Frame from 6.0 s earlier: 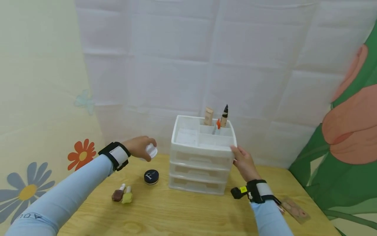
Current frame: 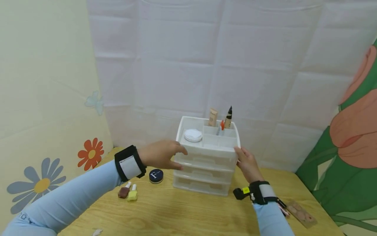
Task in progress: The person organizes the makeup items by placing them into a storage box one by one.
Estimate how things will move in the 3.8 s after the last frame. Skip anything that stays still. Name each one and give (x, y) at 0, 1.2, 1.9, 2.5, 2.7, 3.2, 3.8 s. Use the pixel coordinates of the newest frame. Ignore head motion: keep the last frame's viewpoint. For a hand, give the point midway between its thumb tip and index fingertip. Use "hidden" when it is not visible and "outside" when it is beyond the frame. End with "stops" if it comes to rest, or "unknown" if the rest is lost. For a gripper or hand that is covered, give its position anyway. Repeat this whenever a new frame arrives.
navy-lidded round compact: (156, 175) (158, 175) (158, 175) (158, 175) (159, 175) (159, 174) (170, 165)
left hand: (193, 162) (170, 174) (169, 177) (168, 178) (168, 178) (168, 177) (181, 170)

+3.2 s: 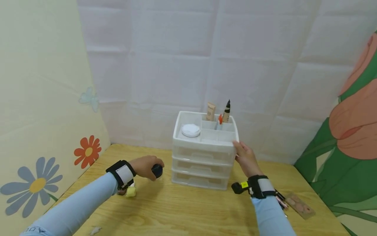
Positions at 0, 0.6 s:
navy-lidded round compact: (157, 170) (168, 162)
left hand: (167, 174) (179, 167)

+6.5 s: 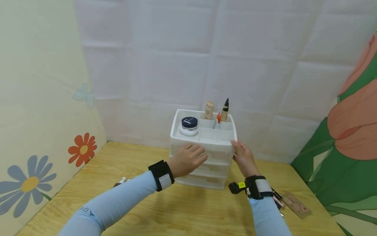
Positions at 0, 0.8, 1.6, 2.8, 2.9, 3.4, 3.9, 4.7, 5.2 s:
clear plastic drawer: (201, 153) (201, 152) (201, 153) (201, 162) (200, 163) (202, 171) (202, 176) stops
left hand: (211, 156) (213, 153) (213, 156) (212, 167) (212, 168) (214, 178) (214, 187) (215, 191) (212, 189)

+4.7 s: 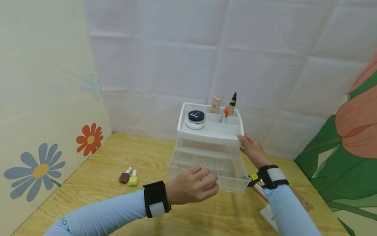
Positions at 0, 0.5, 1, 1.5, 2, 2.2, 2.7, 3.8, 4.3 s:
yellow nail polish bottle: (133, 179) (133, 179) (133, 179) (133, 179) (137, 177) (138, 176) (138, 179) (144, 171) (160, 153)
left hand: (221, 184) (219, 183) (180, 158) (156, 167) (147, 180) (145, 180) (145, 183) (152, 174) (169, 155)

